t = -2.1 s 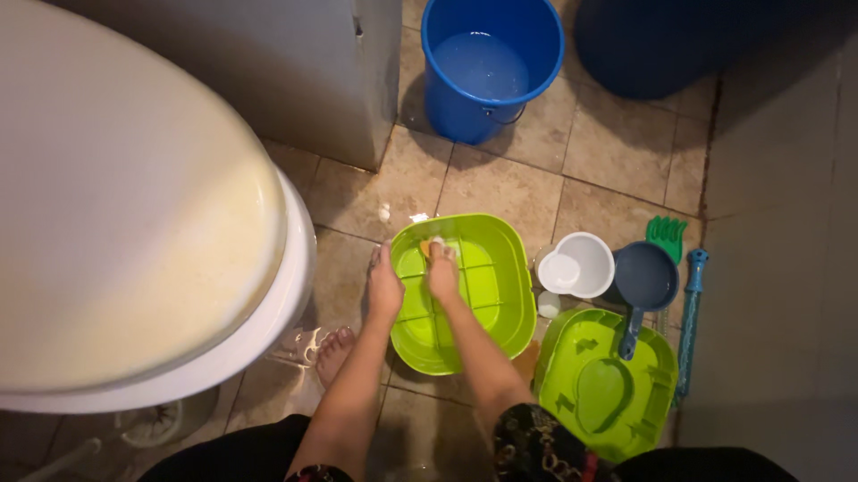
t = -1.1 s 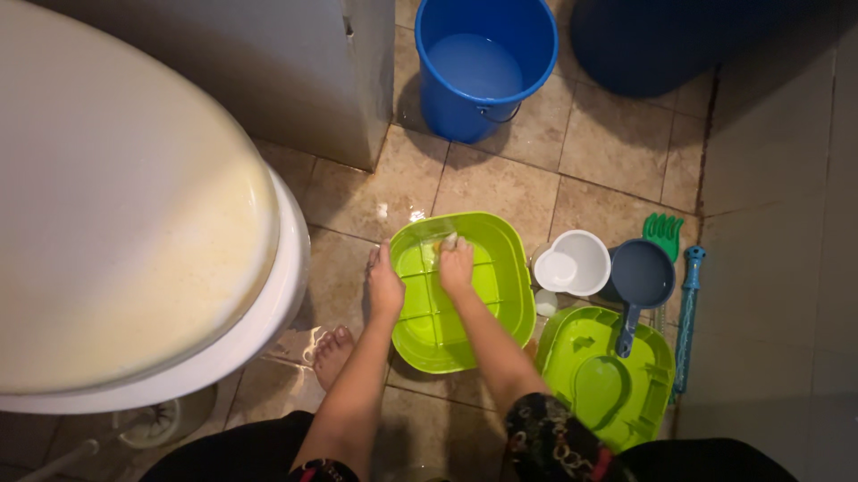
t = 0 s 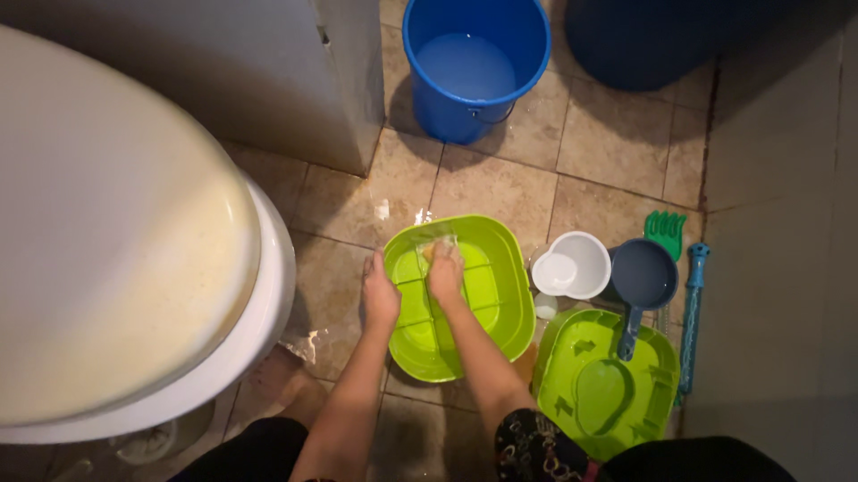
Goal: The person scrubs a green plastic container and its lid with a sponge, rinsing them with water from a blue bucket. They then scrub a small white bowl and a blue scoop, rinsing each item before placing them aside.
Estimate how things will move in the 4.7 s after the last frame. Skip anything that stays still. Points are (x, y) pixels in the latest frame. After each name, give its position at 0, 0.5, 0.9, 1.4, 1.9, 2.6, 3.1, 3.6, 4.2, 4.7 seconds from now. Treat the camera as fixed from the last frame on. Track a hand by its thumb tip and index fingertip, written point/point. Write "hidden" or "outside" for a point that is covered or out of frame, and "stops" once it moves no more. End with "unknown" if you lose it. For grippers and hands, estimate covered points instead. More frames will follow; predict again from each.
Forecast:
small yellow sponge: (440, 249) (423, 255) (445, 254) (428, 259) (405, 265) (404, 268) (412, 261) (423, 303) stops
left hand: (385, 281)/(381, 251) (385, 281)/(378, 250) (385, 281)/(380, 253) (386, 281)/(378, 252) (391, 279)/(380, 250) (392, 274)/(382, 252) (389, 279)/(383, 251) (394, 284)/(362, 257) (402, 313)/(378, 283) (405, 312)/(380, 283)
right hand: (436, 260)/(435, 246) (434, 266)/(430, 245) (441, 270)/(440, 257) (431, 267)/(428, 254) (404, 275)/(400, 267) (403, 278)/(397, 267) (413, 279)/(409, 269) (433, 313)/(424, 299) (411, 318)/(412, 313) (416, 324)/(411, 320)

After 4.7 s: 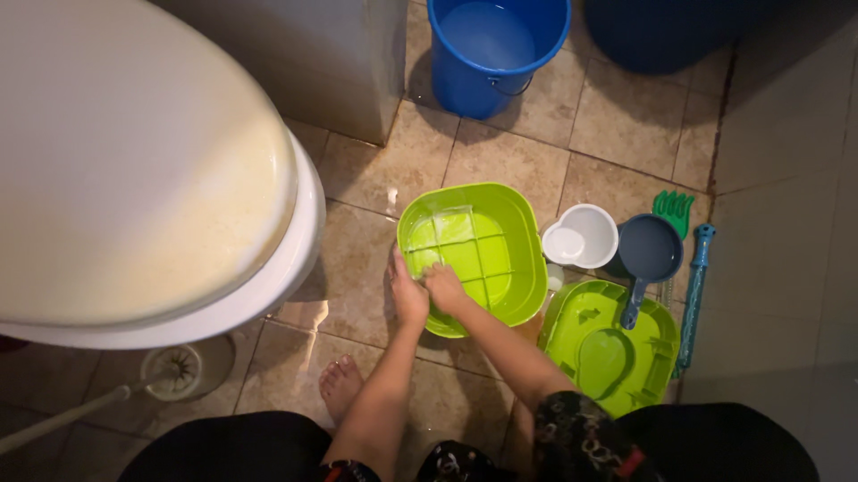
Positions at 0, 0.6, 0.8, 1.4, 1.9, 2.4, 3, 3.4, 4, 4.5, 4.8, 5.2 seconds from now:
small yellow sponge: (429, 272) (431, 251) (433, 268) (437, 269) (432, 298) (430, 293) (437, 288) (454, 251) (452, 251) (443, 258) (438, 255) (434, 251)
left hand: (418, 273)/(396, 244) (419, 276)/(395, 243) (420, 277)/(399, 244) (407, 247)/(382, 220) (401, 272)/(397, 248) (403, 275)/(399, 250) (412, 285)/(392, 261) (394, 266)/(374, 233) (398, 264)/(383, 223) stops
right hand: (427, 289)/(422, 286) (423, 263)/(428, 261) (428, 273)/(432, 274) (443, 276)/(439, 269) (435, 296)/(432, 295) (429, 299)/(437, 298) (440, 289)/(438, 285) (456, 264)/(457, 263) (453, 264)/(452, 249) (443, 276)/(447, 247) (436, 266)/(441, 246) (434, 256)/(442, 244)

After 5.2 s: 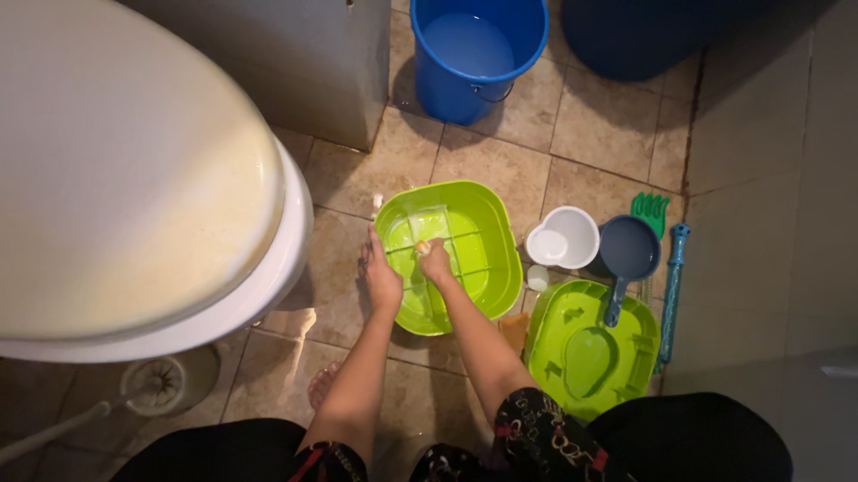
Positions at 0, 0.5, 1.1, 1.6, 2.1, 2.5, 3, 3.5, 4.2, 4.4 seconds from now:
small yellow sponge: (424, 248) (445, 265) (446, 247) (426, 252) (430, 247) (452, 262) (468, 209) (464, 222) (465, 209) (474, 209)
left hand: (388, 265)/(369, 224) (390, 266)/(369, 225) (390, 265)/(370, 223) (389, 264)/(369, 223) (390, 264)/(369, 223) (390, 267)/(370, 223) (389, 262)/(372, 219) (391, 258)/(374, 217) (402, 278)/(377, 238) (404, 268)/(379, 230)
right hand: (423, 253)/(432, 241) (442, 276)/(443, 270) (448, 259)/(447, 249) (422, 256)/(433, 249) (430, 243)/(443, 237) (450, 271)/(447, 259) (475, 223)/(471, 208) (454, 229)/(460, 227) (464, 205)/(464, 205) (470, 212)/(476, 205)

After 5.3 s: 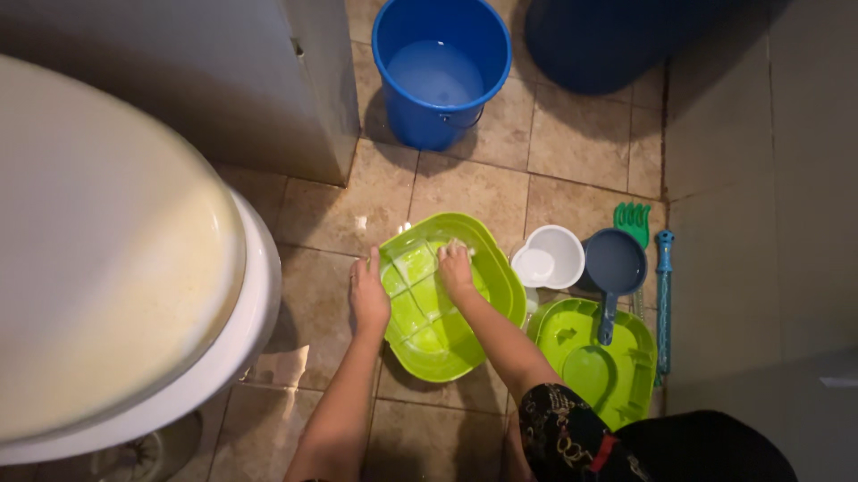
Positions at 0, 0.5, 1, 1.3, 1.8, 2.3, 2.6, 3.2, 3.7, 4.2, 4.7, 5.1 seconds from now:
green plastic container: (449, 296) (433, 299) (427, 298) (426, 296) (424, 297) (428, 297) stops
small yellow sponge: (450, 250) (459, 287) (457, 266) (445, 267) (456, 287) (457, 270) (462, 287) (433, 342) (449, 315) (430, 346) (449, 330) (456, 314)
left hand: (372, 280)/(373, 250) (355, 281)/(341, 252) (369, 321)/(344, 289) (369, 320)/(347, 290) (367, 319)/(342, 287) (368, 316)/(348, 288) (369, 317)/(349, 288) (368, 317)/(348, 287) (369, 319)/(350, 288) (370, 318)/(352, 288) stops
right hand: (446, 260)/(447, 247) (459, 285)/(460, 282) (447, 262)/(450, 267) (442, 266)/(446, 263) (450, 301)/(451, 297) (450, 284)/(452, 269) (457, 295)/(460, 287) (432, 342)/(440, 337) (435, 304)/(440, 311) (424, 352)/(436, 347) (444, 352)/(452, 342) (455, 322)/(454, 320)

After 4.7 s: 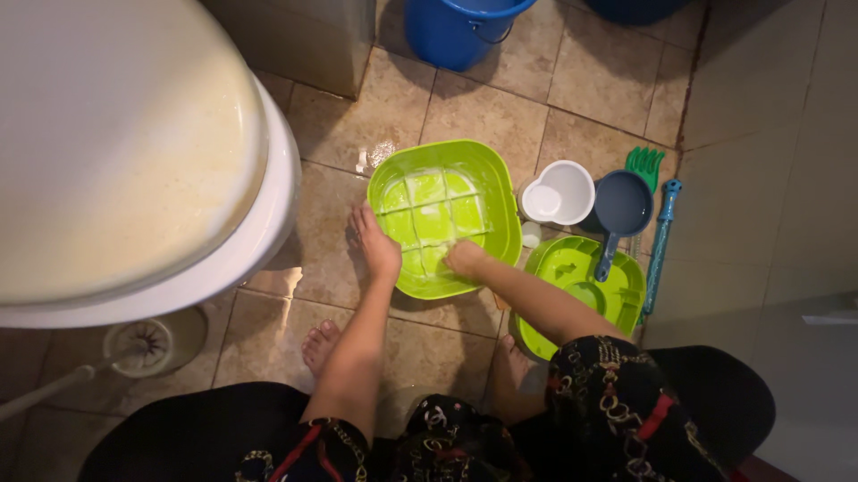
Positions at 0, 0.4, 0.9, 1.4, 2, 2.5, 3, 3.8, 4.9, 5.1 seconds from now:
green plastic container: (444, 218) (444, 219) (445, 221) (447, 222) (434, 212) (441, 196) (446, 205) (427, 188) (462, 205) (458, 207)
small yellow sponge: (453, 254) (462, 239) (464, 244) (483, 239) (489, 211) (487, 215) (451, 244) (416, 245) (490, 238) (426, 262)
left hand: (381, 233)/(366, 203) (380, 236)/(366, 205) (383, 238)/(366, 207) (381, 239)/(365, 206) (373, 233)/(353, 229) (378, 224)/(376, 230) (383, 236)/(379, 241) (377, 235)/(375, 242) (393, 233)/(379, 204) (388, 230)/(376, 203)
right hand: (447, 275)/(455, 266) (461, 246)/(460, 244) (461, 251)/(463, 248) (472, 226)/(472, 230) (482, 230)/(480, 223) (488, 236)/(486, 216) (434, 258)/(437, 241) (400, 258)/(400, 238) (455, 259)/(462, 251) (423, 268)/(424, 253)

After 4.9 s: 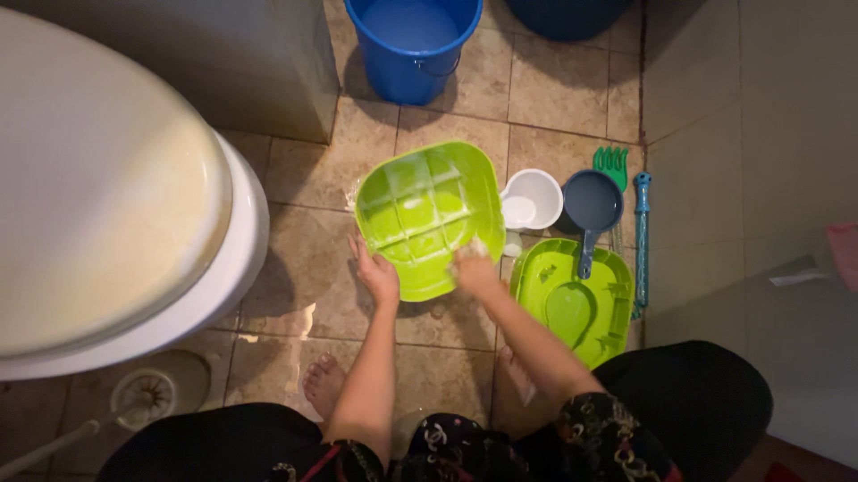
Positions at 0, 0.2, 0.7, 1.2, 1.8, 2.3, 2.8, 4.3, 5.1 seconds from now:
green plastic container: (429, 220) (426, 223) (405, 228) (419, 204) (412, 204) (419, 228) (408, 226) stops
small yellow sponge: (471, 252) (412, 282) (442, 279) (418, 271) (424, 260) (444, 272) hidden hidden hidden
cream toilet lid: (84, 187) (84, 187) (84, 187) (84, 187) (84, 187) (84, 187) (84, 187) outside outside
cream toilet seat: hidden hidden hidden hidden hidden hidden hidden outside (56, 201)
left hand: (374, 257)/(357, 232) (370, 255)/(354, 232) (344, 243)/(335, 216) (387, 253)/(356, 243) (359, 242)/(348, 222) (360, 222)/(343, 200) (197, 238)/(201, 222) outside/(16, 231) outside
right hand: (439, 276)/(447, 268) (410, 287)/(409, 274) (440, 286)/(444, 269) (418, 283)/(415, 271) (427, 269)/(423, 259) (444, 282)/(440, 268) (286, 160)/(253, 168) (88, 80)/(66, 85) (193, 166)/(173, 143)

